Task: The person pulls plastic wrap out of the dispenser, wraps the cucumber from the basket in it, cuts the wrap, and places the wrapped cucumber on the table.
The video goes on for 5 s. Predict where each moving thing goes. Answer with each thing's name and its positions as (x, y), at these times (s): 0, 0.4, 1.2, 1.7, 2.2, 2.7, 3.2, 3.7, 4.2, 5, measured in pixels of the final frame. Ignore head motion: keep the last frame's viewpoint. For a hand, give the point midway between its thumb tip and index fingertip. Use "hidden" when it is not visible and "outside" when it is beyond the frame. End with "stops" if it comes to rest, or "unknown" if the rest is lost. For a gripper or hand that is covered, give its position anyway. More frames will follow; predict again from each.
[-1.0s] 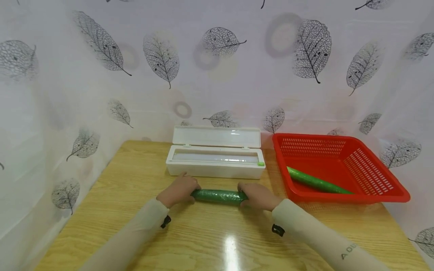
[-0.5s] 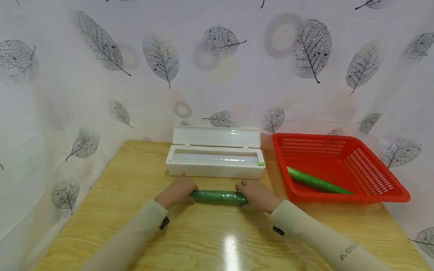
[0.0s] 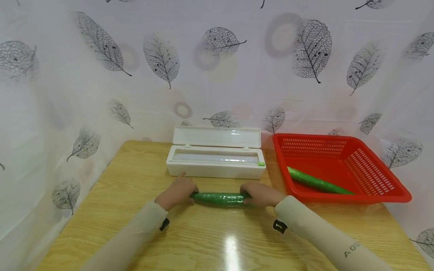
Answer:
left hand: (195, 201) (194, 201) (192, 201) (191, 202) (191, 200) (189, 197) (189, 197) (188, 192) (189, 197) (190, 193)

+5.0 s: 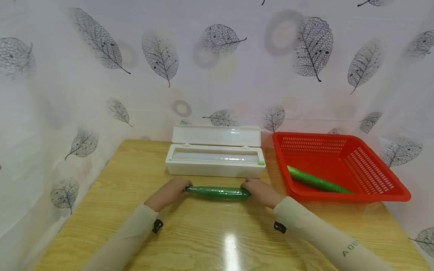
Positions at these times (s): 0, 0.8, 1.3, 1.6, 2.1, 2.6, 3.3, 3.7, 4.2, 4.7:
left hand: (189, 192) (186, 195) (187, 195) (187, 195) (186, 193) (184, 192) (195, 196) (201, 196) (206, 198) (214, 199)
right hand: (245, 195) (255, 193) unknown

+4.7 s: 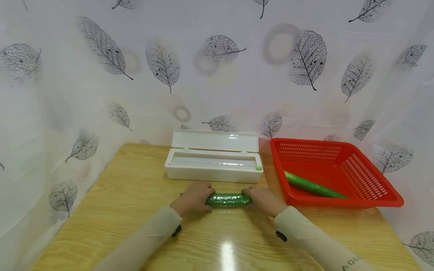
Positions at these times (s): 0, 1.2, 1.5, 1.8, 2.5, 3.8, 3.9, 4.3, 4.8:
green cucumber in plastic wrap: (222, 200) (153, 174) (138, 164) (138, 165) (142, 172) (135, 177) stops
left hand: (212, 203) (142, 182) (131, 173) (129, 174) (135, 179) (182, 168) stops
right hand: (244, 201) (238, 170) (238, 170) (238, 170) (238, 170) (279, 162) (289, 165) (305, 176) (308, 185)

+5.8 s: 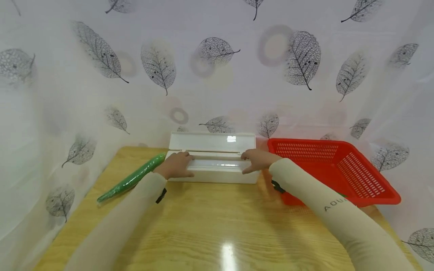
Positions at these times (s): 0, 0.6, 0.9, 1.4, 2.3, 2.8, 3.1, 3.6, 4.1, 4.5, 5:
clear plastic wrap sheet: (216, 163) (216, 163) (215, 162) (212, 160) (211, 158) (211, 158) stops
left hand: (194, 167) (194, 167) (194, 163) (181, 160) (176, 155) (173, 155) (171, 154) (170, 153) (168, 149) (166, 149) (164, 147)
right hand: (242, 168) (239, 171) (238, 167) (245, 162) (247, 158) (248, 155) (249, 155) (251, 153) (255, 151) stops

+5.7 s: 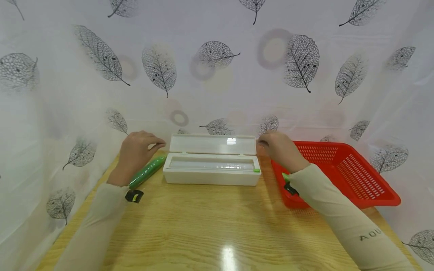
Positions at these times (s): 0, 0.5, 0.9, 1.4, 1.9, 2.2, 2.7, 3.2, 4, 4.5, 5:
clear plastic wrap sheet: (212, 154) (211, 153) (212, 154) (212, 166) (211, 188) (210, 195) (211, 195) (212, 159) (212, 153) (211, 182) (210, 208)
left hand: (163, 144) (160, 143) (158, 144) (157, 170) (158, 210) (159, 218) (160, 216) (158, 151) (151, 138) (150, 197) (160, 248)
right hand: (259, 144) (261, 141) (262, 142) (263, 164) (264, 203) (259, 219) (259, 217) (263, 150) (268, 135) (268, 196) (259, 245)

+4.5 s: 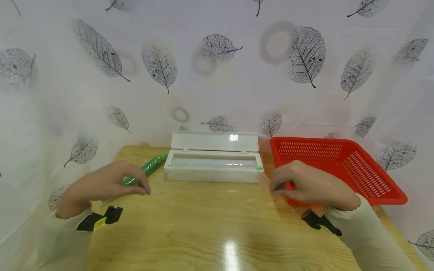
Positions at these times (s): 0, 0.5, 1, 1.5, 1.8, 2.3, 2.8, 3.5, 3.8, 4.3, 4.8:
green cucumber: (315, 186) (315, 186) (315, 186) (315, 186) (315, 186) (315, 186) (315, 186) (314, 186) (315, 186) (315, 180) (325, 160)
clear plastic wrap sheet: (212, 181) (212, 206) stops
left hand: (150, 196) (162, 245) (165, 239) (193, 220) (194, 223) (188, 167) (194, 169) (180, 168) stops
right hand: (271, 196) (261, 244) (253, 238) (241, 224) (238, 222) (283, 161) (307, 177) (309, 186) (311, 187) (314, 181) (324, 162)

